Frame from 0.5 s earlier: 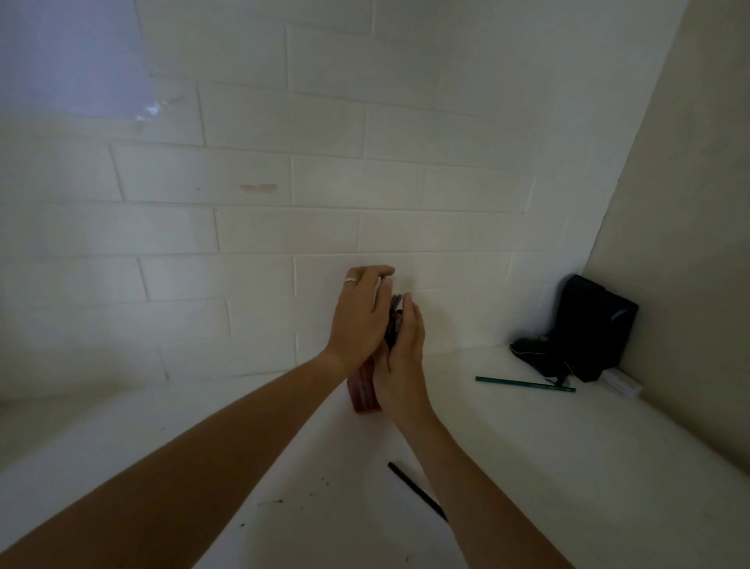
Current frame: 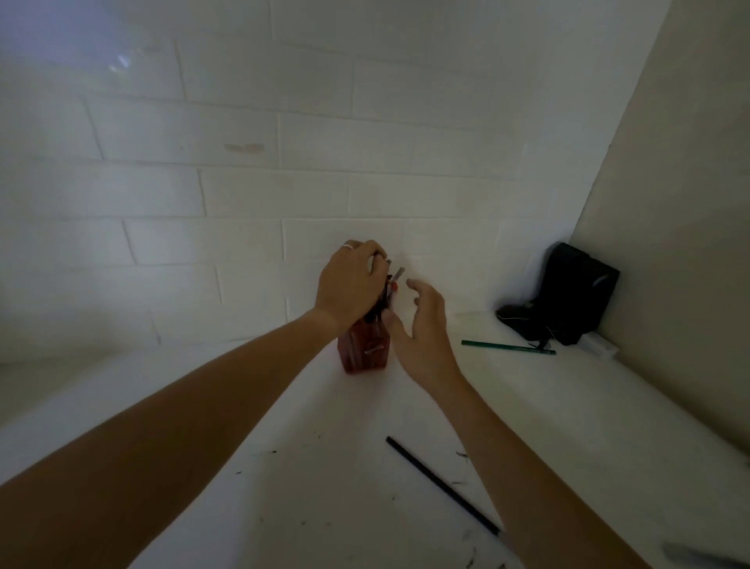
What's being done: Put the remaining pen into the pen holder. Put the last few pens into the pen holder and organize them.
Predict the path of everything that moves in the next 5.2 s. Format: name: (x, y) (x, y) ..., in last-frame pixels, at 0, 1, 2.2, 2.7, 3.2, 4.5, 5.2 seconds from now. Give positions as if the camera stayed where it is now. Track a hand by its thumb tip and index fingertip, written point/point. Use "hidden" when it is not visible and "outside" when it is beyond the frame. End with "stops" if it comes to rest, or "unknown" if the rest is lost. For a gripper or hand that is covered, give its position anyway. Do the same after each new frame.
black pencil: (444, 486) (411, 273) hidden hidden hidden hidden hidden
green pencil: (509, 347) (509, 347) (511, 348) (441, 288) hidden hidden hidden
left hand: (378, 254)/(382, 260) (377, 272)/(383, 263) (382, 282)/(383, 259) (381, 315)/(365, 241) (373, 322)/(367, 274) (387, 332)/(384, 281) (620, 475)/(590, 385)
right hand: (386, 312)/(406, 284) (428, 253)/(433, 255) (490, 353)/(480, 337) (456, 262)/(463, 264) (383, 286)/(385, 283) (436, 364)/(435, 342) (669, 509)/(657, 497)

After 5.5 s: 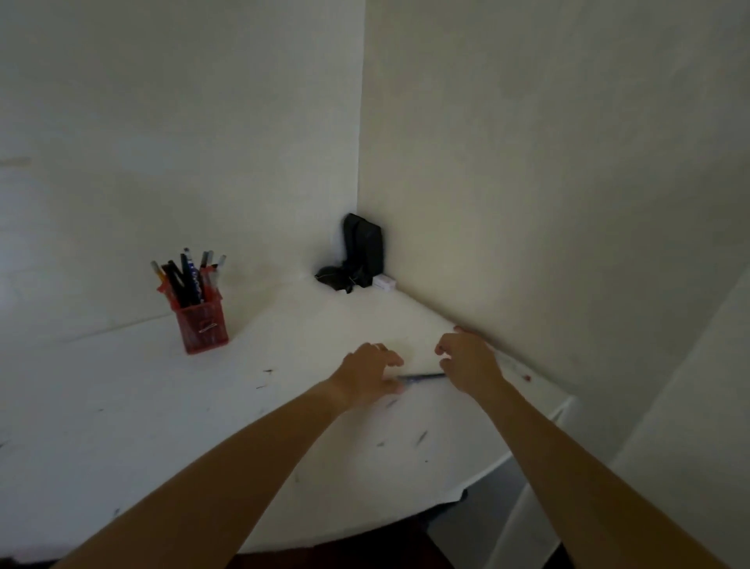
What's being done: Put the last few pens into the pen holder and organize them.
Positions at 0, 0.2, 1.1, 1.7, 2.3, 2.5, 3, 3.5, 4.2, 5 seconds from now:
blue pen with clear cap: (422, 377) (433, 374) (351, 335) (190, 251) hidden hidden hidden hidden hidden hidden
red-capped pens: (498, 353) (485, 350) (355, 326) (221, 249) (215, 283) (215, 278) (209, 281) hidden hidden (193, 291)
left hand: (404, 386)/(401, 360) (422, 383)/(418, 367) (341, 329)/(345, 319) (209, 250)/(202, 253) (206, 284)/(170, 236) (205, 273)/(191, 228) (207, 264)/(204, 236) (200, 256)/(190, 229) (199, 258)/(185, 258) (201, 289)/(150, 254)
right hand: (447, 360)/(438, 352) (493, 353)/(493, 344) (358, 326)/(358, 337) (207, 271)/(200, 272) (196, 297)/(202, 300) (191, 295)/(199, 293) (183, 294)/(210, 264) (164, 295)/(171, 263) (167, 316)/(184, 278) (170, 333)/(199, 298)

